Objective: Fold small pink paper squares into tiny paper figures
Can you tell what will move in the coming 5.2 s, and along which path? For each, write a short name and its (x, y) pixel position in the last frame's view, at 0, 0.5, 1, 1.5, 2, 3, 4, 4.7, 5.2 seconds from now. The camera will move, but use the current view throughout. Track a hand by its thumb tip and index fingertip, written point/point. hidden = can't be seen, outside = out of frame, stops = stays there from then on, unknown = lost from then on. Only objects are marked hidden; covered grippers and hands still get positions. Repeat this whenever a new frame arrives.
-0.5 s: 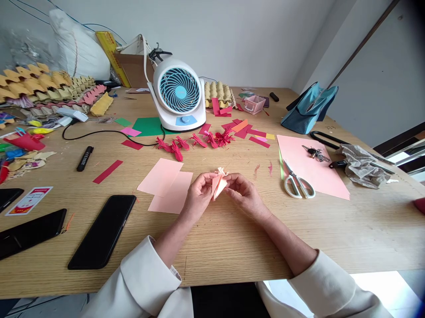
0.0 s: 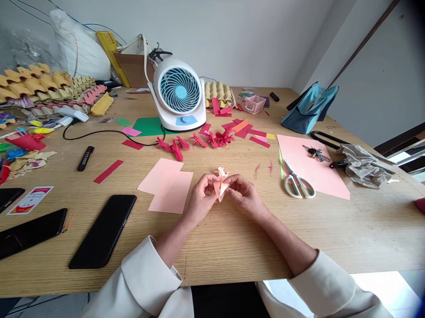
left hand: (225, 188)/(220, 183) (224, 187)/(219, 186) (224, 186)/(220, 188) (224, 187)/(220, 188) (213, 180)/(218, 178) (224, 187)/(221, 191) (223, 188)/(218, 194) stops

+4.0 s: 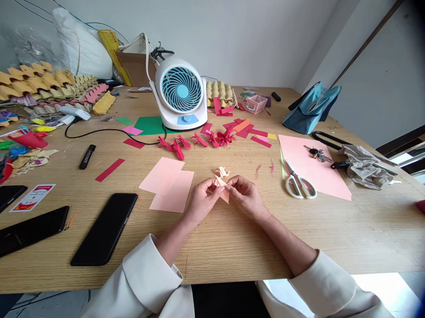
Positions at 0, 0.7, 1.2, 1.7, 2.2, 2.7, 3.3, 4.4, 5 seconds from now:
partly folded pink paper piece: (222, 189) (223, 190) (222, 189) (222, 191) (220, 193) (218, 197) (218, 200) (220, 189) (221, 187)
right hand: (226, 186)/(227, 189) (224, 188)/(228, 192) (225, 187)/(228, 192) (225, 186)/(227, 191) (222, 190)/(225, 195) (221, 193)/(223, 197) (219, 195)/(221, 199) (223, 187)/(225, 191) (224, 187)/(227, 191)

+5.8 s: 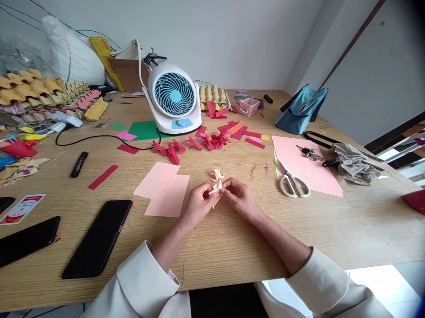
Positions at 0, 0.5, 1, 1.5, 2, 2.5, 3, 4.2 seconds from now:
left hand: (221, 191)/(212, 200) (223, 196)/(211, 203) (220, 194)/(210, 202) (220, 191)/(213, 198) (216, 187)/(217, 189) (214, 195)/(221, 188) (219, 191)/(221, 193) (217, 192)/(216, 194)
right hand: (220, 189)/(222, 191) (221, 188)/(224, 191) (229, 181)/(228, 186) (220, 187)/(222, 193) (223, 185)/(225, 192) (225, 182)/(228, 190) (223, 184)/(223, 191) (221, 188)/(221, 194)

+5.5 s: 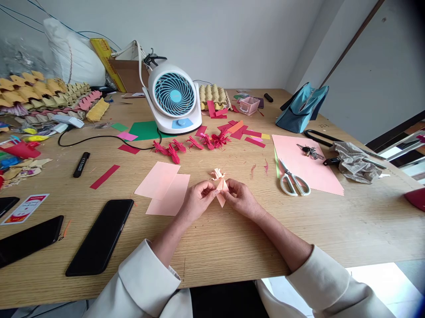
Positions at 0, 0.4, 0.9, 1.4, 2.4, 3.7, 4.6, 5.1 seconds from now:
right hand: (218, 192)/(226, 195) (220, 192)/(226, 196) (219, 190)/(226, 195) (220, 190)/(226, 195) (216, 198)/(224, 201) (217, 191)/(223, 197) (220, 189)/(226, 192) (224, 184)/(225, 194)

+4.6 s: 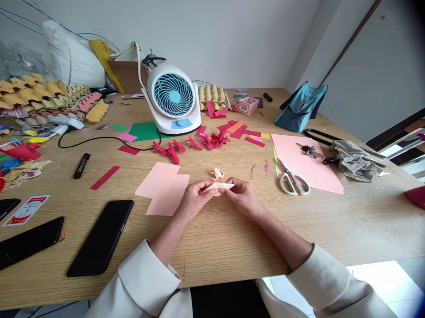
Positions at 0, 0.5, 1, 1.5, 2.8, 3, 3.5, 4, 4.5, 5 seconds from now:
partly folded pink paper piece: (219, 187) (215, 188) (217, 188) (218, 188) (219, 201) (217, 200) (223, 199) (221, 201) (218, 199) (220, 190)
left hand: (219, 190)/(218, 192) (214, 190)/(210, 195) (214, 188)/(210, 193) (214, 190)/(208, 196) (217, 194)/(215, 200) (213, 193)/(213, 196) (218, 194)/(219, 192) (215, 194)/(215, 195) (212, 192)/(212, 193) (211, 188)/(211, 191)
right hand: (219, 188)/(225, 192) (224, 184)/(224, 194) (225, 182)/(228, 194) (230, 179)/(233, 193) (219, 200)/(228, 207) (220, 197)/(226, 204) (224, 193)/(232, 204) (222, 193)/(224, 195) (225, 191)/(226, 195) (226, 184)/(224, 188)

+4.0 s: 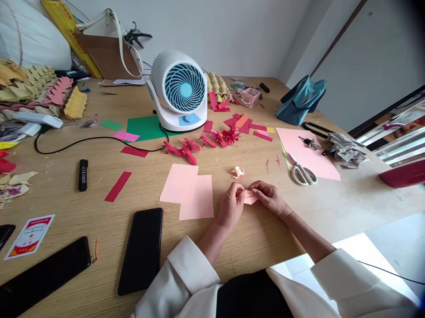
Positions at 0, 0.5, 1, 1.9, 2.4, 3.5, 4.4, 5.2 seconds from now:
partly folded pink paper piece: (250, 197) (248, 195) (247, 187) (248, 185) (248, 185) (247, 186) (249, 185) (246, 192)
right hand: (251, 189)/(249, 191) (254, 188)/(252, 191) (252, 181)/(249, 184) (254, 186)/(251, 185) (255, 186)/(250, 186) (253, 191)/(251, 189) (255, 190)/(254, 189) (249, 195)/(249, 198)

